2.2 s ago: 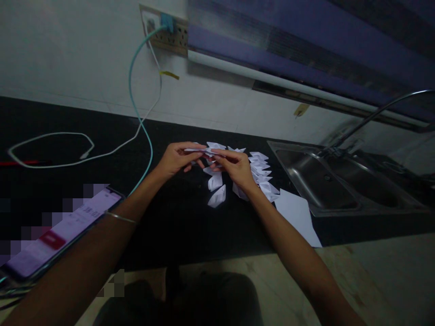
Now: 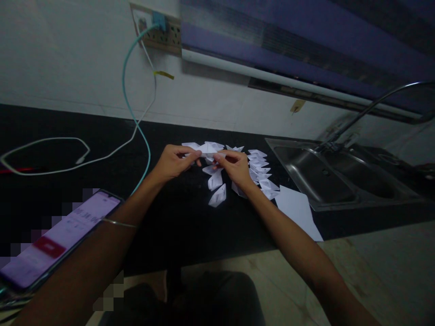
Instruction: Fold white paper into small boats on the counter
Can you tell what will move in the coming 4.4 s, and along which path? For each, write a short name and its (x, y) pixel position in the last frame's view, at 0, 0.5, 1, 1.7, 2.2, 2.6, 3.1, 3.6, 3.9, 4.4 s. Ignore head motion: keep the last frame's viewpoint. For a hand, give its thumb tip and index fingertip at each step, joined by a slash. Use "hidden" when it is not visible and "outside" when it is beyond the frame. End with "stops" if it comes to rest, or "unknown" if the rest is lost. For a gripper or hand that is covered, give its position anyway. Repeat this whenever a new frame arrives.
folded white paper: (207, 152) (207, 152) (205, 152) (205, 154) (202, 158) (200, 158) (203, 155) (201, 162) (203, 162) (205, 169)
left hand: (202, 153)/(200, 163) (201, 153)/(198, 159) (199, 150)/(195, 139) (208, 158)/(194, 177) (207, 160)/(191, 173) (198, 146)/(188, 168) (201, 146)/(200, 157) (206, 149)/(204, 161) (213, 162)/(207, 164) (213, 172)/(212, 169)
right hand: (215, 156)/(213, 159) (216, 157)/(215, 160) (212, 158)/(218, 153) (209, 161)/(216, 158) (204, 167)/(209, 160) (202, 168)/(208, 160) (201, 169)/(207, 167) (210, 156)/(210, 164) (208, 159)/(209, 164) (210, 165)/(211, 167)

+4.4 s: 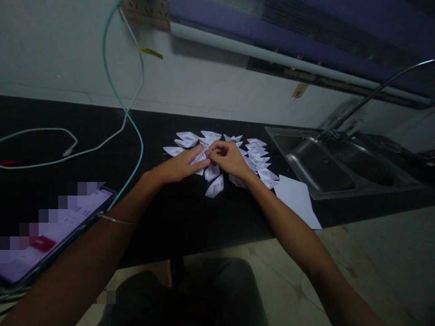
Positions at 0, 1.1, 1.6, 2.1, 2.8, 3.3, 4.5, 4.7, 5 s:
folded white paper: (201, 159) (199, 155) (197, 166) (193, 144) (192, 138) (203, 147) (204, 155) (201, 153) (201, 152)
left hand: (209, 162)/(209, 159) (201, 149)/(196, 158) (202, 146)/(205, 162) (193, 135)/(187, 142) (194, 134)/(200, 134) (201, 147)/(205, 154) (205, 150)/(203, 156) (201, 149)/(199, 155) (201, 147)/(198, 153)
right hand: (206, 154)/(207, 157) (201, 149)/(204, 157) (204, 152)/(211, 163) (206, 143)/(208, 152) (205, 144)/(206, 149) (204, 143)/(204, 149) (207, 151)/(208, 155) (209, 142)/(206, 150) (207, 144)/(210, 153)

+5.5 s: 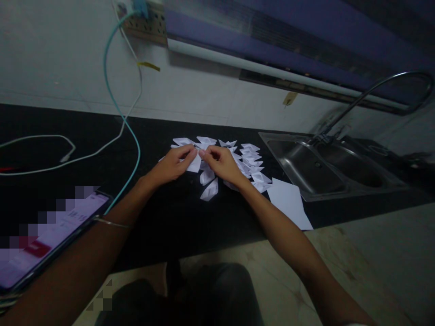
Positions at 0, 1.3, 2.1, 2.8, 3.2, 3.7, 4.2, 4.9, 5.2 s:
folded white paper: (196, 160) (198, 162) (201, 155) (200, 152) (199, 153) (195, 160) (200, 169) (197, 144) (199, 145)
left hand: (197, 153)/(192, 162) (201, 157)/(199, 159) (200, 157)/(201, 147) (192, 143)/(194, 136) (201, 155)/(202, 160) (204, 165)/(199, 171) (206, 174)/(202, 180) (200, 155)/(197, 168) (197, 153)/(199, 146)
right hand: (200, 151)/(207, 163) (196, 156)/(203, 163) (201, 157)/(207, 158) (210, 155)/(209, 150) (209, 158)/(205, 152) (201, 154)/(204, 156) (197, 159)/(205, 164) (200, 160)/(204, 137) (205, 155)/(204, 149)

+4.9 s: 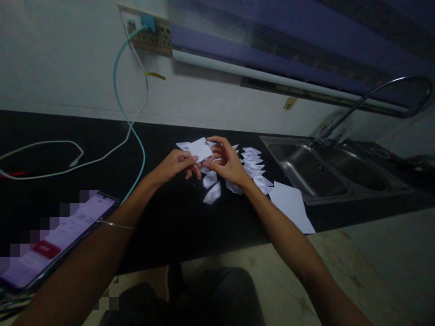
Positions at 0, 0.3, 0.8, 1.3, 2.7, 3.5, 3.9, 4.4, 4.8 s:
left hand: (203, 160)/(200, 172) (200, 158)/(202, 151) (197, 158)/(199, 151) (199, 159)/(201, 153) (201, 156)/(198, 155) (196, 156)/(192, 154) (196, 157)/(192, 156) (195, 157)/(188, 156) (196, 157)/(187, 155)
right hand: (203, 165)/(207, 142) (207, 159)/(206, 153) (209, 159)/(207, 145) (210, 156)/(207, 150) (209, 159)/(207, 146) (207, 154)/(206, 153) (206, 157)/(206, 158) (208, 156)/(209, 157) (207, 157)/(211, 159)

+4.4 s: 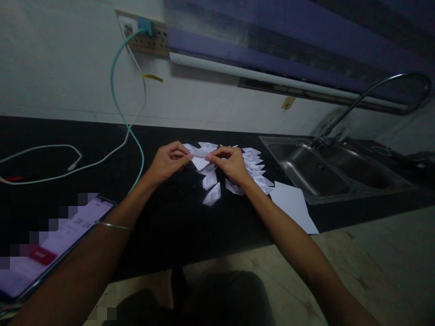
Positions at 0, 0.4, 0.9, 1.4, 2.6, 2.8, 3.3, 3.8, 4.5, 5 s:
left hand: (194, 158)/(187, 157) (195, 158)/(186, 155) (200, 160)/(200, 156) (198, 156)/(196, 161) (198, 158)/(198, 163) (200, 159)/(200, 162) (195, 154)/(193, 154) (198, 156)/(196, 155) stops
right hand: (207, 156)/(209, 157) (206, 157)/(211, 160) (203, 163)/(210, 154) (201, 163)/(204, 159) (204, 155)/(202, 154) (203, 155)/(201, 158) (206, 153)/(207, 159) unknown

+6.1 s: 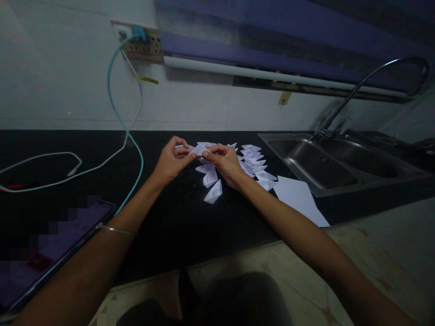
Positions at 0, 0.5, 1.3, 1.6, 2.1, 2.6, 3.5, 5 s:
folded white paper: (199, 150) (198, 149) (198, 155) (199, 157) (200, 153) (198, 154) (196, 156) (200, 162)
left hand: (199, 156)/(188, 149) (197, 155)/(187, 150) (198, 148)/(196, 147) (198, 152)/(198, 152) (203, 154)/(198, 161) (197, 152)/(193, 166) (201, 158)/(199, 166) (203, 168)/(202, 158)
right hand: (202, 153)/(206, 154) (202, 153)/(208, 150) (204, 159)/(196, 154) (201, 153)/(203, 146) (199, 153)/(205, 151) (199, 153)/(201, 165) (200, 152)/(202, 166) (200, 154)/(208, 168)

